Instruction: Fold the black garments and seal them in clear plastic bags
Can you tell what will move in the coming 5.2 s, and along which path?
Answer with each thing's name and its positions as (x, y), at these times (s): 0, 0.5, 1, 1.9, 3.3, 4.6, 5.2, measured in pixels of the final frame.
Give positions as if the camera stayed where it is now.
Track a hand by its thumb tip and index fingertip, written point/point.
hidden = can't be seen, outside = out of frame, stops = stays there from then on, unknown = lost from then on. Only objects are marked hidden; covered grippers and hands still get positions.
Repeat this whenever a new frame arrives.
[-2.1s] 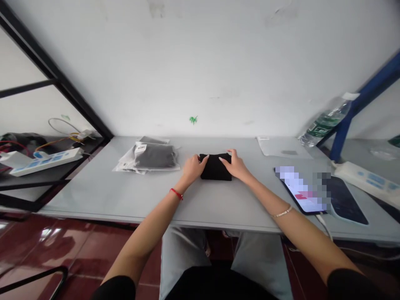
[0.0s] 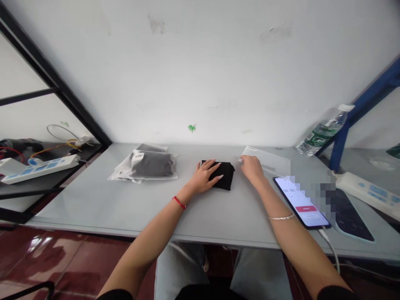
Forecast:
black garment: (219, 175) (219, 176) (217, 177) (216, 175) (206, 179) (213, 169) (212, 169)
clear plastic bag: (267, 161) (259, 160) (230, 156) (204, 154) (205, 155) (203, 154) (198, 156)
left hand: (220, 176)/(222, 164) (217, 171)/(219, 165) (211, 167)/(212, 157) (191, 164)/(195, 162) (198, 159)/(194, 152) (199, 162)/(200, 159) (204, 166)/(208, 157)
right hand: (248, 164)/(240, 159) (247, 167)/(245, 157) (231, 163)/(220, 157) (205, 190)/(202, 168) (215, 179)/(200, 174) (222, 173)/(207, 160) (220, 173)/(209, 158)

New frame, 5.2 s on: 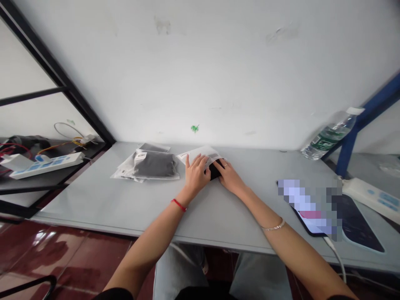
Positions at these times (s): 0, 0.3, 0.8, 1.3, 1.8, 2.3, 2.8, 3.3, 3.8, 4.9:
black garment: (214, 170) (211, 172) (214, 167) (213, 167) (215, 164) (216, 166) (215, 164) (217, 161) (219, 161) (215, 161)
clear plastic bag: (201, 157) (198, 158) (211, 161) (215, 159) (217, 159) (214, 159) (216, 162) (219, 160) (219, 159) (215, 159)
left hand: (206, 167)/(210, 159) (207, 164)/(211, 159) (214, 169)/(223, 167) (201, 169)/(197, 167) (203, 170)/(202, 167) (206, 165)/(201, 164) (203, 167)/(198, 159) (210, 167)/(205, 157) (213, 164)/(208, 160) (209, 171)/(210, 157)
right hand: (222, 175)/(211, 160) (219, 176)/(206, 163) (219, 172)/(212, 164) (214, 174)/(208, 164) (215, 171)/(212, 162) (215, 171)/(216, 161) (209, 180)/(207, 163) (216, 172)/(207, 166) (213, 172)/(208, 170) (216, 165)/(212, 164)

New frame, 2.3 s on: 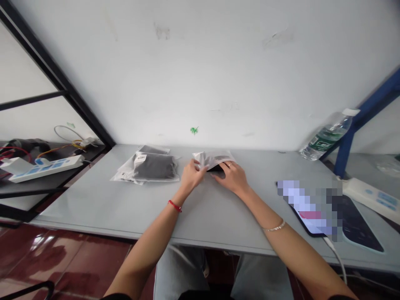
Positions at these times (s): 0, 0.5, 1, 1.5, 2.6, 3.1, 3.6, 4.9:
left hand: (206, 166)/(201, 165) (203, 168)/(198, 161) (210, 169)/(206, 159) (213, 165)/(208, 162) (209, 173)/(210, 158) (210, 174)/(214, 163) (210, 170)/(215, 169) (206, 168)/(213, 165)
right hand: (215, 172)/(217, 162) (209, 181)/(207, 165) (216, 173)/(208, 168) (213, 173)/(208, 172) (216, 166)/(212, 166) (217, 168)/(213, 169) (218, 166)/(215, 167) (216, 169)/(211, 167)

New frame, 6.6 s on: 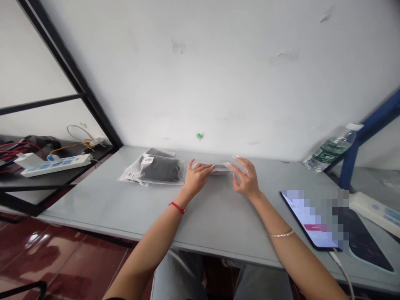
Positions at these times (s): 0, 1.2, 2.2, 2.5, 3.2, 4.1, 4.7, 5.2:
clear plastic bag: (218, 168) (216, 172) (215, 166) (211, 166) (210, 167) (215, 166) stops
left hand: (209, 170)/(215, 169) (218, 183)/(217, 166) (213, 177)/(213, 165) (220, 181)/(224, 178) (219, 177)/(221, 178) (208, 170)/(210, 171) (215, 176)/(221, 172) (219, 179)/(223, 180)
right hand: (233, 174)/(227, 164) (218, 184)/(218, 167) (234, 174)/(225, 167) (224, 177)/(219, 178) (225, 175)/(220, 178) (232, 172)/(227, 174) (223, 179)/(219, 166) (224, 176)/(219, 165)

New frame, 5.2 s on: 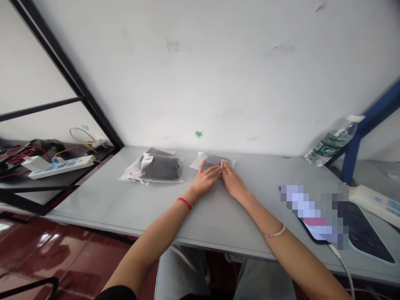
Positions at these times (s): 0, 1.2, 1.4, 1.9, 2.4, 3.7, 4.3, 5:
black garment: (214, 163) (218, 163) (220, 164) (221, 168) (224, 167) (218, 173) (220, 163) (224, 165)
clear plastic bag: (213, 163) (216, 164) (217, 163) (219, 163) (223, 163) (203, 166) (184, 161) (185, 162)
left hand: (218, 175)/(223, 176) (202, 164)/(204, 166) (201, 164)/(203, 165) (209, 170)/(212, 165) (207, 168)/(211, 165) (190, 157)/(190, 163) (175, 157)/(174, 153) (217, 175)/(214, 164)
right hand: (224, 173)/(218, 162) (238, 167)/(227, 159) (237, 167)/(229, 159) (233, 168)/(228, 161) (220, 178)/(209, 171) (231, 174)/(212, 171) (237, 169)/(222, 162) (231, 165)/(232, 157)

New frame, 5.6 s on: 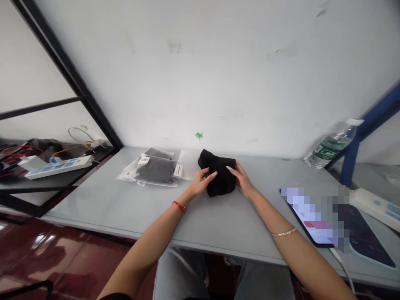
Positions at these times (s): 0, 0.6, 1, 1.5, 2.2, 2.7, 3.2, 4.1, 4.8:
black garment: (219, 172) (220, 171) (230, 173) (225, 176) (224, 175) (225, 173) (222, 174) (230, 172) (234, 174)
left hand: (215, 171)/(217, 175) (209, 177)/(209, 167) (203, 177)/(208, 170) (191, 168)/(200, 168) (218, 184)/(217, 170) (216, 187)/(215, 177) (212, 181)/(210, 165) (201, 168)/(200, 159) (179, 167)/(186, 159)
right hand: (228, 167)/(227, 158) (229, 181)/(226, 169) (264, 165)/(262, 155) (232, 189)/(230, 174) (230, 180)/(228, 172) (238, 174)/(238, 161) (226, 185)/(226, 170) (235, 188)/(236, 170) (226, 180)/(227, 168)

